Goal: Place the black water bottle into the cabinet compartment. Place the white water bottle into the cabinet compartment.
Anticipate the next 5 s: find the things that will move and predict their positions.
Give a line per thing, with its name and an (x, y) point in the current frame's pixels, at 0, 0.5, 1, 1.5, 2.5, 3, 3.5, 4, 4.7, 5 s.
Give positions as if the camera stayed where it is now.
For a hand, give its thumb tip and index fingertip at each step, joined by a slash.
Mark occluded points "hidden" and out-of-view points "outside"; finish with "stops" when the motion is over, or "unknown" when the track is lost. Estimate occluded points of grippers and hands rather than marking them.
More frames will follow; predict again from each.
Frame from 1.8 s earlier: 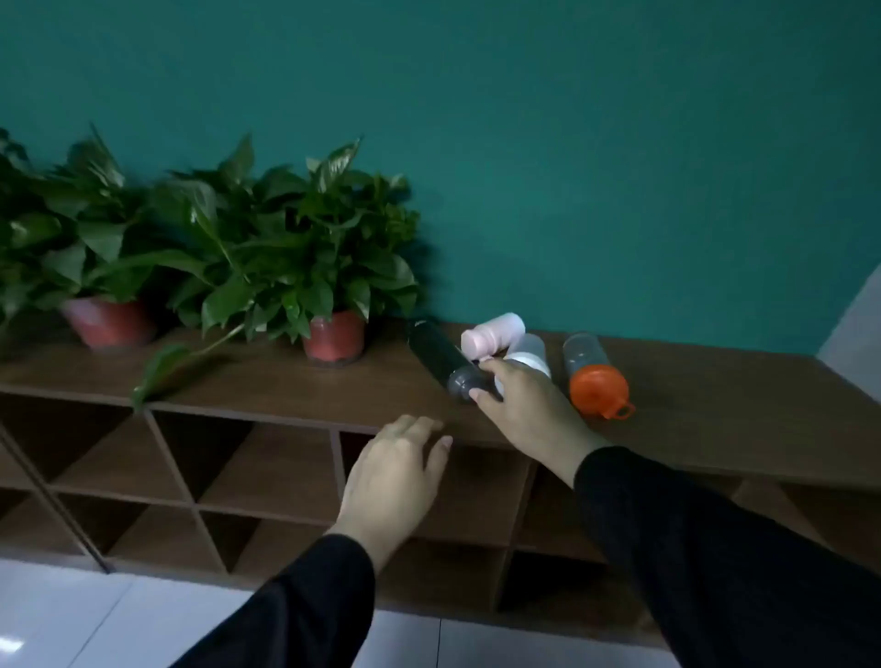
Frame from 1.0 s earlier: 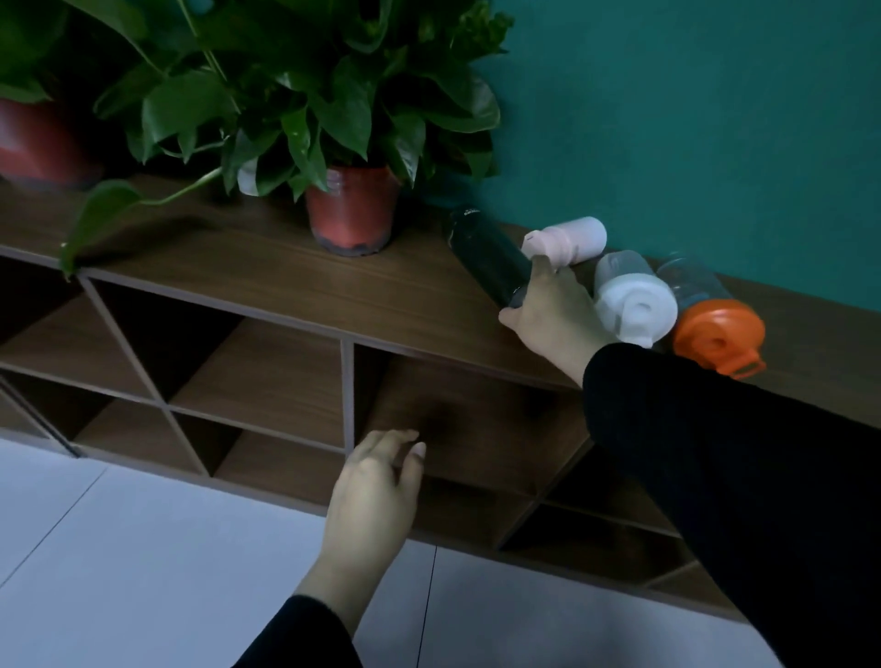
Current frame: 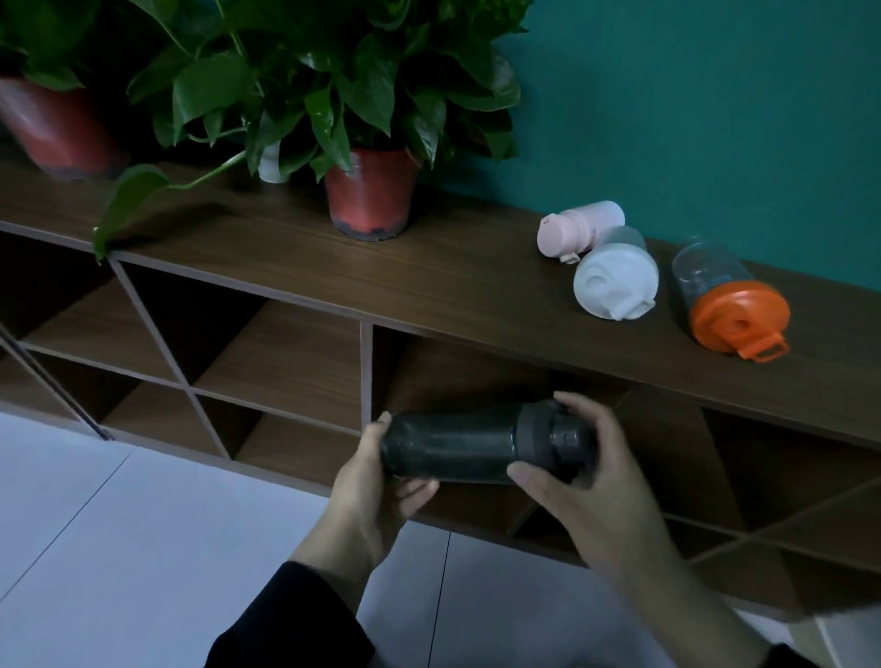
black translucent water bottle: (489, 443) (464, 409) (431, 382) (428, 370) (429, 379) stops
white-lidded shaker bottle: (617, 274) (617, 274) (617, 274) (617, 274) (617, 274) (619, 267) (625, 262) (535, 480) (512, 409) (510, 408)
left hand: (394, 415)/(411, 438) (413, 430)/(420, 428) (407, 416)/(404, 398) (413, 399)/(401, 376) (408, 397)/(422, 393) (435, 401)/(451, 400) (433, 399)/(450, 397) (420, 394)/(445, 419) (462, 424)/(464, 426) (460, 417)/(461, 417)
right hand: (506, 475)/(549, 398) (472, 408)/(513, 374) (419, 359)/(451, 323) (408, 365)/(440, 330) (485, 427)/(504, 466) (580, 276)/(645, 228) (600, 296)/(655, 254) (540, 572)/(592, 476) (515, 381)/(530, 394) (516, 374)/(516, 385)

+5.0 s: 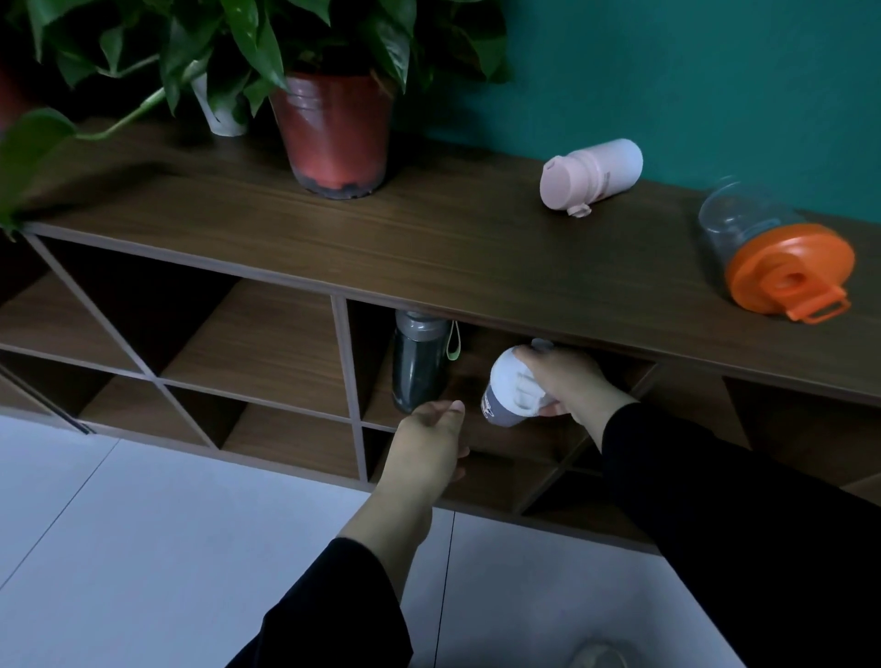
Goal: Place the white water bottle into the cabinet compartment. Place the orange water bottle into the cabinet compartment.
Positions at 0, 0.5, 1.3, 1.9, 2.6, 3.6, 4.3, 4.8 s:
white-lidded shaker bottle: (513, 387) (516, 383) (531, 381) stops
orange-lidded clear bottle: (771, 252) (771, 252) (771, 252) (747, 243) (758, 356) (722, 472) (644, 405) (654, 407)
left hand: (456, 403)/(458, 401) (457, 398)/(458, 397) (550, 413)/(561, 405) (606, 409)/(609, 395) (724, 337)/(646, 348) (593, 484)/(577, 485) (541, 474)/(540, 483) (537, 453)/(539, 461)
right hand: (520, 349)/(520, 361) (522, 347)/(529, 361) (560, 435)/(529, 433) (765, 234)/(836, 226) outside (777, 465)/(853, 435) (629, 389)/(690, 348) (646, 409)/(709, 375)

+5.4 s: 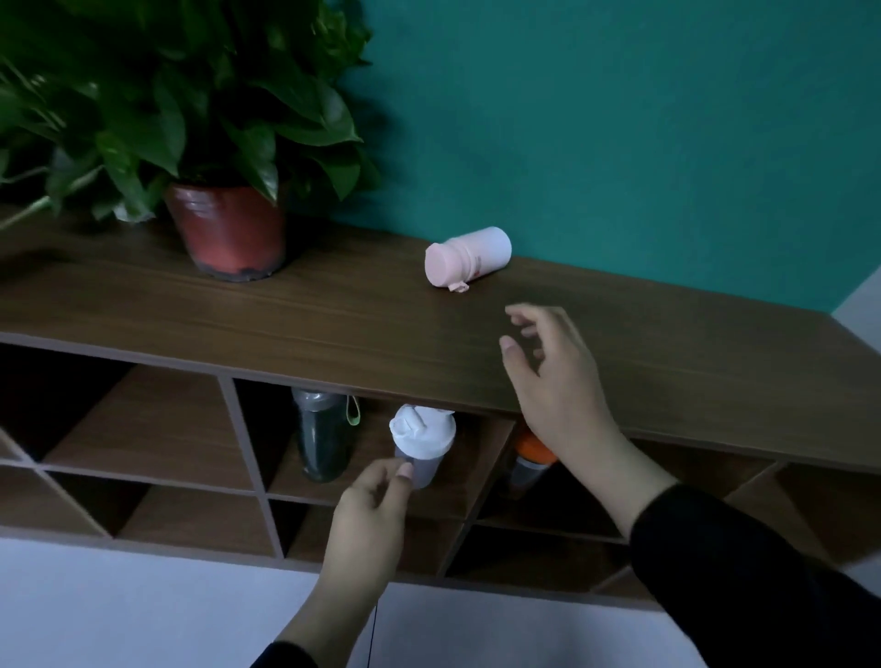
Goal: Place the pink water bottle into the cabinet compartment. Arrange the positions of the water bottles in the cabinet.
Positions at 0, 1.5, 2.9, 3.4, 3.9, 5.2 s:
small pink water bottle: (468, 258) (527, 319) (613, 477) (606, 474) (607, 473) (616, 479)
left hand: (405, 462)/(420, 461) (412, 438)/(405, 389) (503, 560)/(515, 553) (584, 522)/(586, 497) (598, 476)/(587, 458) (408, 492)/(402, 460)
right hand: (508, 337)/(508, 310) (524, 335)/(557, 248) (612, 471)/(633, 439) (609, 468)/(626, 439) (618, 505)/(628, 486) (440, 520)/(440, 482)

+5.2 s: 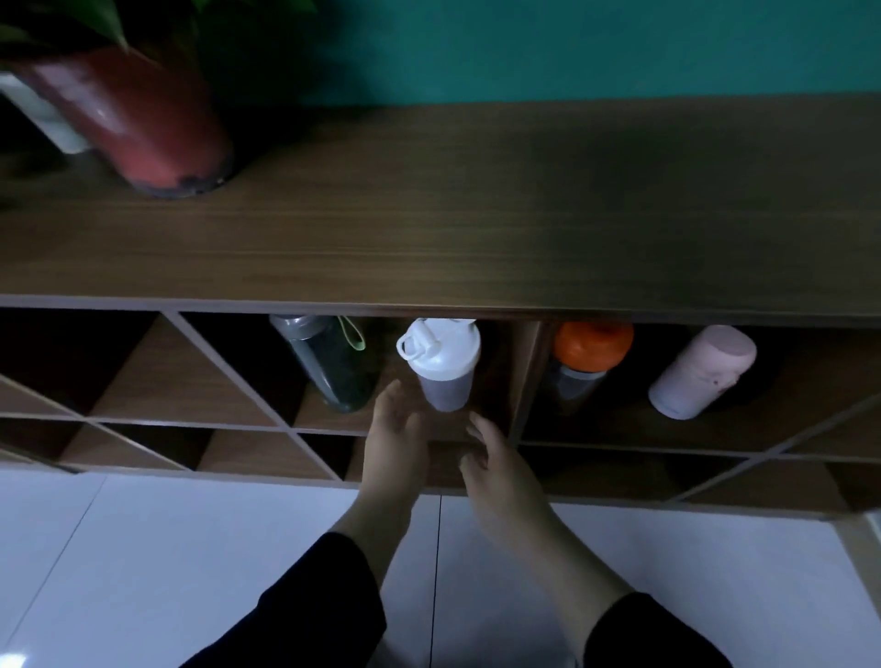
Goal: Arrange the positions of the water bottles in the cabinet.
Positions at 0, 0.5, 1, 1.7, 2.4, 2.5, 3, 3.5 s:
left hand: (424, 421)/(417, 385) (431, 399)/(423, 365) (452, 393)/(436, 353) (310, 405)/(311, 389) (324, 408)/(307, 362) (331, 410)/(318, 360) (335, 412)/(322, 360) (319, 408)/(308, 376)
right hand: (464, 449)/(465, 406) (449, 406)/(472, 363) (463, 396)/(475, 358) (419, 422)/(430, 400) (346, 413)/(363, 370) (348, 414)/(365, 370) (353, 416)/(369, 371) (357, 406)/(376, 372)

